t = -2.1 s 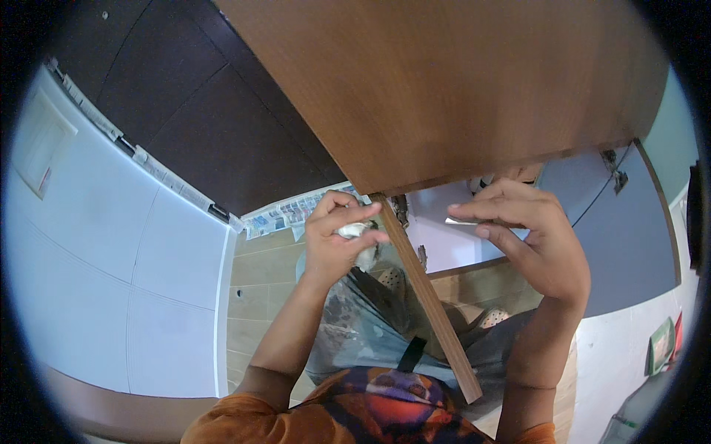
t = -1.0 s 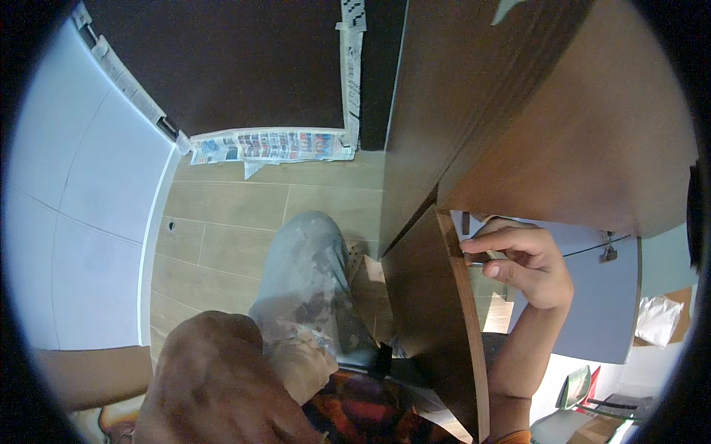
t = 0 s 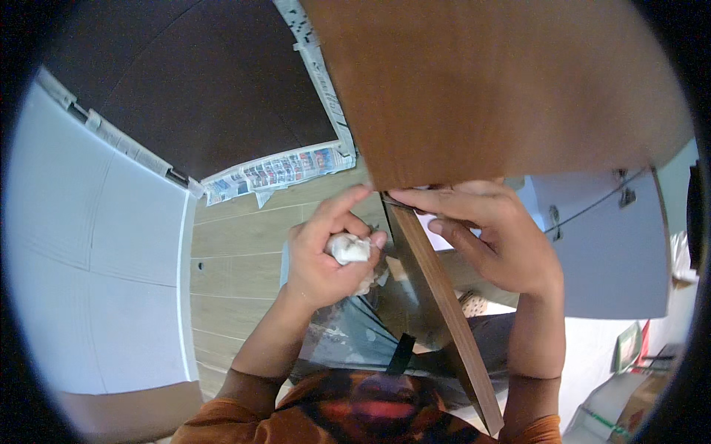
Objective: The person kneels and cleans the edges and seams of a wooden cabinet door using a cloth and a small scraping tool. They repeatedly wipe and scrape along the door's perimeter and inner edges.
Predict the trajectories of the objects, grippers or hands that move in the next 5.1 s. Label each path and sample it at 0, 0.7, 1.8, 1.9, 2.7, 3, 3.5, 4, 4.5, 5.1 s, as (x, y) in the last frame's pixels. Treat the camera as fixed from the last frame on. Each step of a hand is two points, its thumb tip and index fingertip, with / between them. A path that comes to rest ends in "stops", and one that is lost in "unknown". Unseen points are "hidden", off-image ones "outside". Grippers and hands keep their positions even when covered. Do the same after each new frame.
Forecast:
crumpled white cloth: (351, 253) (335, 233) (338, 227) (340, 228) (340, 226) (341, 226) (340, 227) (340, 228) (338, 226) (336, 222)
small metal scraper blade: (402, 203) hidden hidden hidden hidden hidden hidden (456, 270) (460, 286) (476, 320)
left hand: (378, 237)/(370, 192) (318, 181)/(324, 166) (318, 177)/(326, 167) (319, 177)/(327, 168) (322, 180)/(330, 171) (322, 180)/(330, 171) (322, 181)/(329, 172) (321, 180)/(328, 172) (319, 178)/(327, 170) (309, 176)/(319, 166)
right hand: (439, 228)/(402, 191) (432, 218)/(390, 190) (439, 233)/(389, 202) (444, 234)/(394, 204) (456, 251)/(403, 219) (460, 259)/(408, 230) (464, 272)/(417, 245) (468, 287)/(428, 268) (474, 308)/(437, 289) (490, 347)/(456, 326)

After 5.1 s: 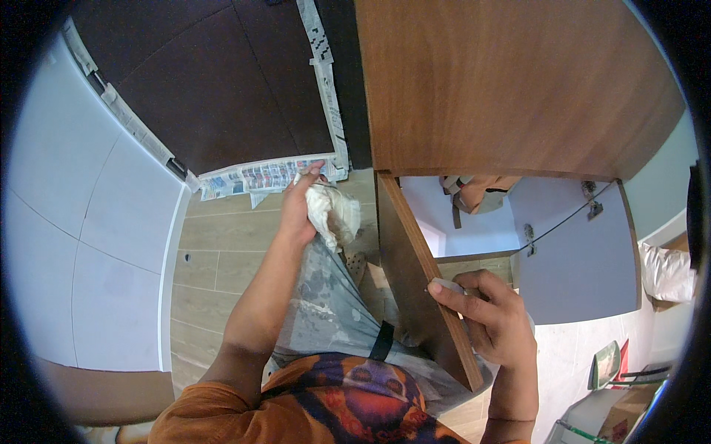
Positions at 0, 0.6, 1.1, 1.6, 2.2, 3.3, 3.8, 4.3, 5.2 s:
crumpled white cloth: (331, 214) (312, 183) (382, 236) (436, 348) (369, 203) (377, 202) (371, 220) (360, 214) (380, 226)
small metal scraper blade: (450, 287) (476, 231) (473, 239) (466, 240) (470, 244) hidden hidden hidden (581, 255)
brown wooden cabinet door: (424, 280) (424, 280) (417, 295) (402, 281) (421, 279) (421, 279) (421, 279) (416, 276) (461, 229)
left hand: (313, 172)/(322, 165) (302, 192)/(285, 173) (383, 250)/(396, 238) (439, 405)/(465, 387) (359, 195)/(369, 177) (383, 198)/(385, 181) (380, 215)/(382, 203) (371, 207)/(373, 197) (384, 219)/(385, 212)
right hand: (463, 318)/(433, 288) (473, 246)/(472, 208) (471, 257)/(477, 214) (466, 258)/(468, 219) (469, 259)/(466, 225) (459, 264)/(454, 231) (509, 317)/(517, 247) (471, 391)/(504, 304) (567, 255)/(571, 235)

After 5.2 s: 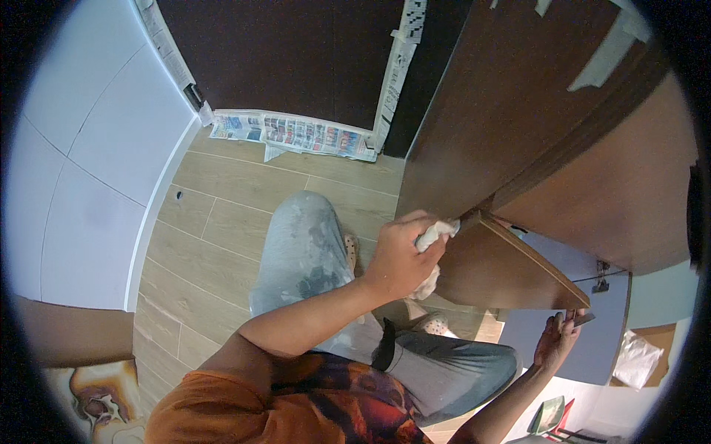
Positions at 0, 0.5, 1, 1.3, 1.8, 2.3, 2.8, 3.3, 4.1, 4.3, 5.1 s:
crumpled white cloth: (433, 244) (413, 257) (421, 259) (408, 258) (440, 240) (381, 214) (403, 254) (394, 262) (464, 223) (428, 243) (426, 244)
small metal scraper blade: (579, 321) (561, 323) (561, 329) (560, 321) (560, 321) (551, 296) (559, 298) (559, 298) (558, 299) (559, 309) (558, 306)
brown wooden cabinet door: (505, 272) (489, 250) stops
left hand: (441, 239)/(442, 231) (422, 258)/(415, 255) (427, 266)/(430, 249) (417, 258)/(406, 262) (447, 238)/(453, 218) (386, 196)/(386, 189) (397, 242)/(399, 252) (393, 247)/(396, 258) (473, 278)/(473, 215) (443, 261)/(437, 226) (435, 235)/(432, 224)
right hand: (570, 317)/(575, 298) (579, 318)/(573, 302) (577, 320)/(571, 306) (576, 314)/(570, 301) (575, 313)/(569, 303) (563, 281)/(550, 272) (561, 280)/(550, 275) (572, 285)/(571, 269) (561, 285)/(547, 284) (564, 295)/(551, 292) (560, 291)/(548, 290)

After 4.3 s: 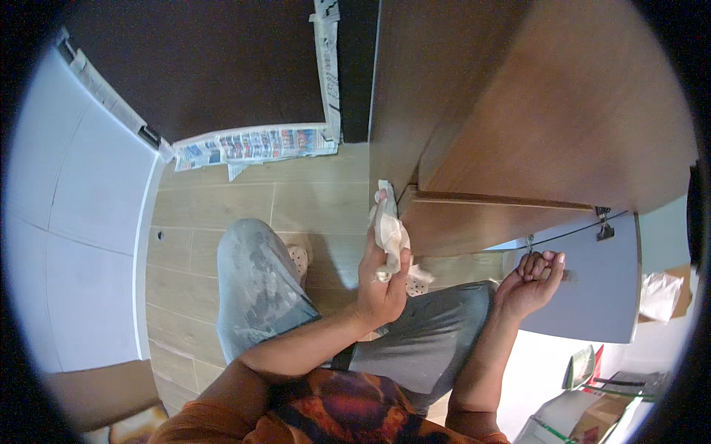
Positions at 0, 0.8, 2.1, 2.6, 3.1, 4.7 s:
crumpled white cloth: (390, 233) (377, 239) (374, 238) (357, 209) (356, 240) (356, 246)
small metal scraper blade: (562, 275) (561, 271) (560, 263) (536, 254) (435, 219) (432, 207)
left hand: (411, 250)/(397, 211) (386, 226)/(379, 215) (392, 218)/(386, 211) (383, 198)/(374, 182) (380, 206)/(382, 193) (387, 227)/(386, 198)
right hand: (566, 258)/(549, 257) (561, 253)/(546, 255) (562, 250)/(543, 248) (545, 263)/(535, 230) (444, 228)/(441, 213) (438, 224)/(441, 213)

